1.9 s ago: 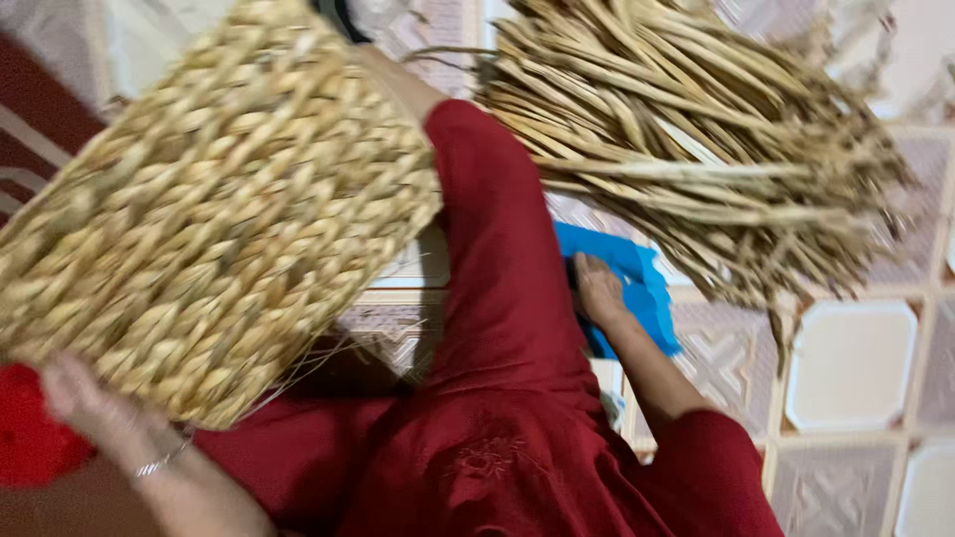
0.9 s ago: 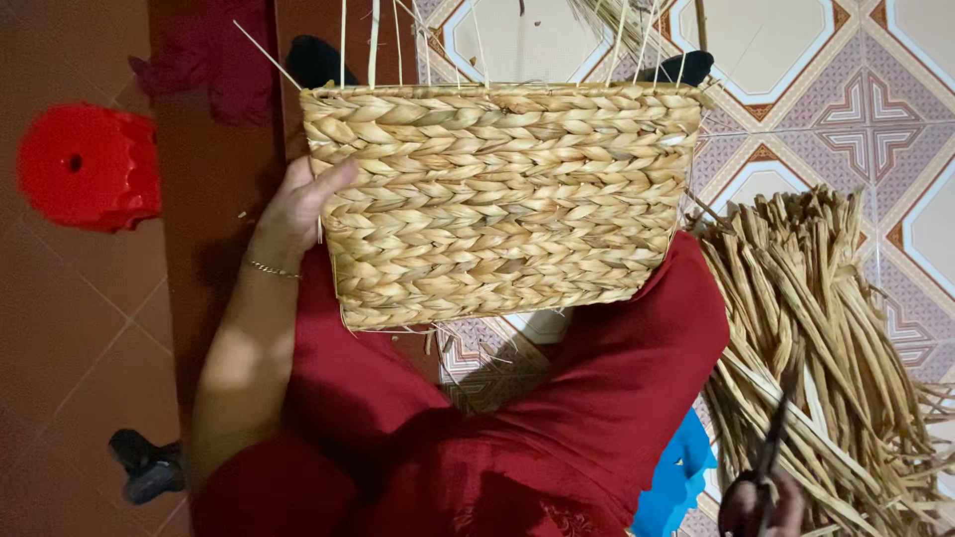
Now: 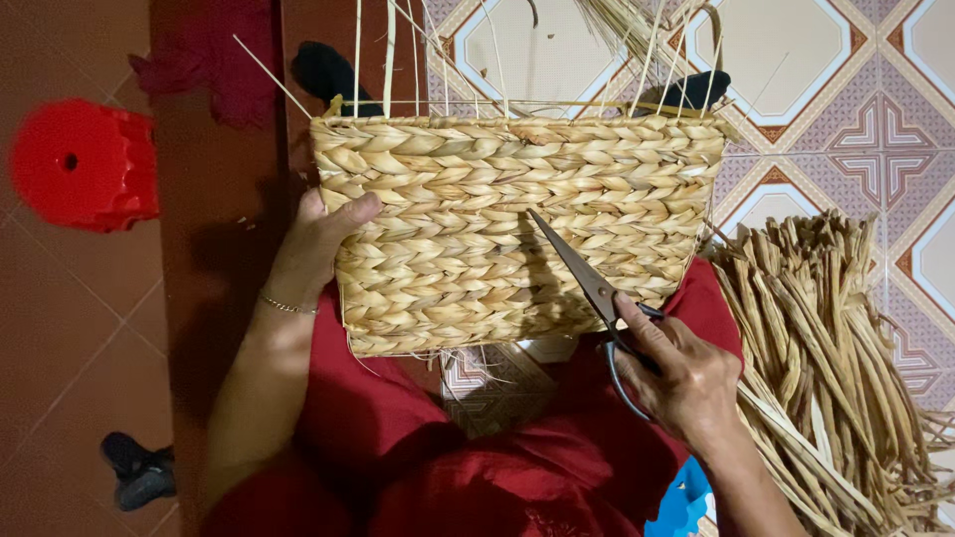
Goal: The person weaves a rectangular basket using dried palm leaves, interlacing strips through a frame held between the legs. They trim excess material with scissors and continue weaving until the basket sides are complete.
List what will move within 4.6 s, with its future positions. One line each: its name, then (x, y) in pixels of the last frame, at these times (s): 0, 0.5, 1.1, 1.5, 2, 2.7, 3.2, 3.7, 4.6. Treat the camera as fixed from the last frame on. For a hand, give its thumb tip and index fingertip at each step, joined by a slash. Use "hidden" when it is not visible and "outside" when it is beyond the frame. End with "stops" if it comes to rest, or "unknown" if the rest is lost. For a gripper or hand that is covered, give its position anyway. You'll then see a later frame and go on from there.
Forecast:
woven rectangular basket on yellow frame: (515, 231) (518, 230) (515, 235) (516, 234) (515, 229) (511, 232) (512, 234) (519, 229) (490, 212)
black-handled scissors: (606, 306) (601, 294) (598, 280) (594, 286) (620, 296) (611, 282) (609, 275) (614, 285) (683, 452)
left hand: (372, 200)/(384, 168) (375, 198)/(387, 170) (377, 202)/(387, 167) (373, 201)/(377, 163) (370, 199)/(379, 165) (369, 198)/(375, 161) (373, 199)/(379, 169) (346, 167)/(378, 156) (307, 159)/(306, 149)
right hand: (615, 349)/(622, 299) (611, 349)/(611, 290) (674, 322)/(610, 271) (634, 332)/(606, 274) (627, 349)/(627, 286) (667, 325)/(617, 268) (671, 317)/(616, 265) (611, 329)/(617, 272) (669, 465)/(693, 445)

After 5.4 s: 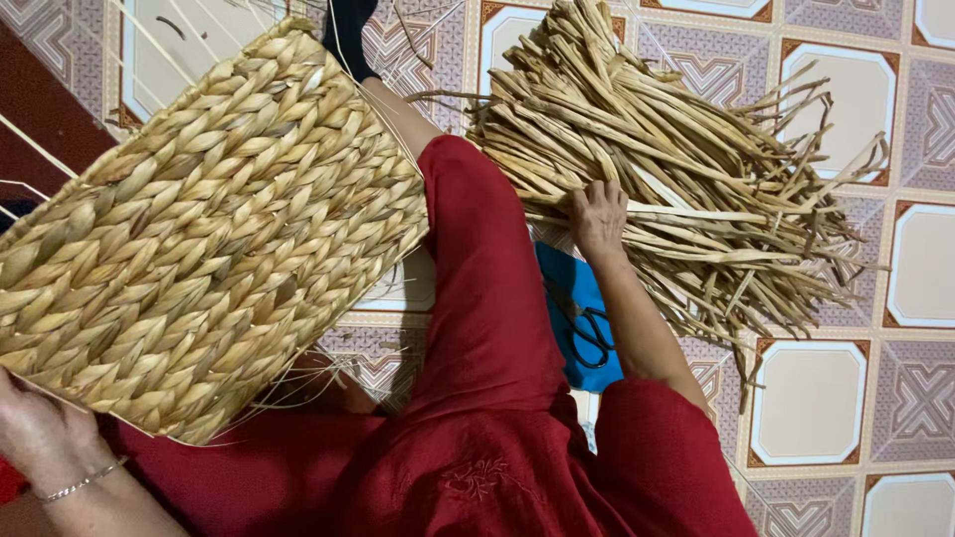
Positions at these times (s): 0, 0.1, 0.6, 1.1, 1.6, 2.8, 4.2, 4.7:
woven rectangular basket on yellow frame: (209, 239) (202, 239) (166, 245) (166, 245) (166, 245) (213, 213) (217, 213) (209, 219)
dried palm leaf strip: hidden hidden (633, 187) (460, 223) (359, 241) outside outside outside
left hand: outside/(16, 298) outside/(5, 299) outside (385, 232)/(384, 218) (301, 264)/(298, 250) (28, 308)/outside (69, 322)/(23, 304) (21, 340)/(11, 313)
right hand: (574, 202)/(578, 196) (577, 192)/(582, 188) (568, 177)/(570, 169) (531, 209)/(523, 197) (407, 245)/(383, 203) (402, 64)/(405, 60) stops

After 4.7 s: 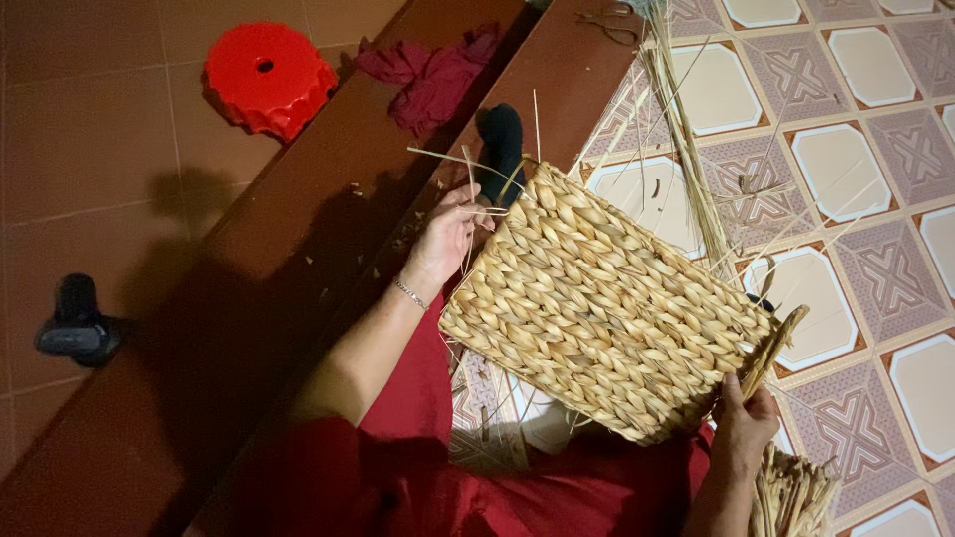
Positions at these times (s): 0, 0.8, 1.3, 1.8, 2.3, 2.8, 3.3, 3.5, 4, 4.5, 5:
woven rectangular basket on yellow frame: (603, 303) (602, 304) (611, 303) (601, 310) (657, 297) (688, 259) (650, 296) (650, 288) (643, 273) (630, 285) (620, 276)
dried palm leaf strip: (770, 355) (768, 355) (769, 352) (789, 338) (865, 350) (874, 378) (816, 380) (843, 434) (522, 277) (577, 352) (489, 271)
left hand: (471, 204)/(481, 190) (488, 184)/(487, 165) (504, 199)/(499, 186) (510, 189)/(495, 198) (510, 166)/(510, 178) (506, 213)/(514, 216) (493, 254)/(498, 258) (498, 256)/(500, 260) (486, 280)/(491, 269) (489, 267)/(498, 268) (445, 222)/(451, 225)
right hand: (730, 377)/(730, 379) (730, 377)/(729, 379) (732, 377)/(732, 376) (745, 353)/(754, 346) (808, 368)/(796, 361) (810, 383)/(806, 362) (766, 390)/(771, 370) (789, 435)/(822, 415) (539, 321)/(541, 293) (505, 286)/(502, 268) (521, 306)/(518, 282)

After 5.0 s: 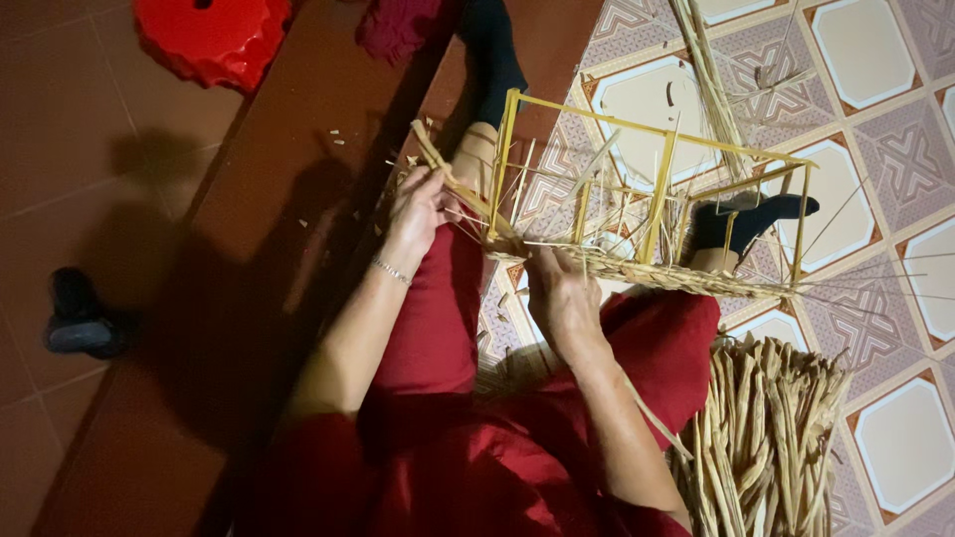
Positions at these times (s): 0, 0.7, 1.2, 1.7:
dried palm leaf strip: (495, 224) (499, 239) (472, 234) (481, 253)
left hand: (440, 169)/(446, 171) (479, 227)/(481, 211) (459, 224)/(468, 223) (498, 249)/(486, 243)
right hand: (535, 263)/(531, 237) (520, 255)/(522, 239) (520, 251)/(510, 234) (527, 272)/(528, 256)

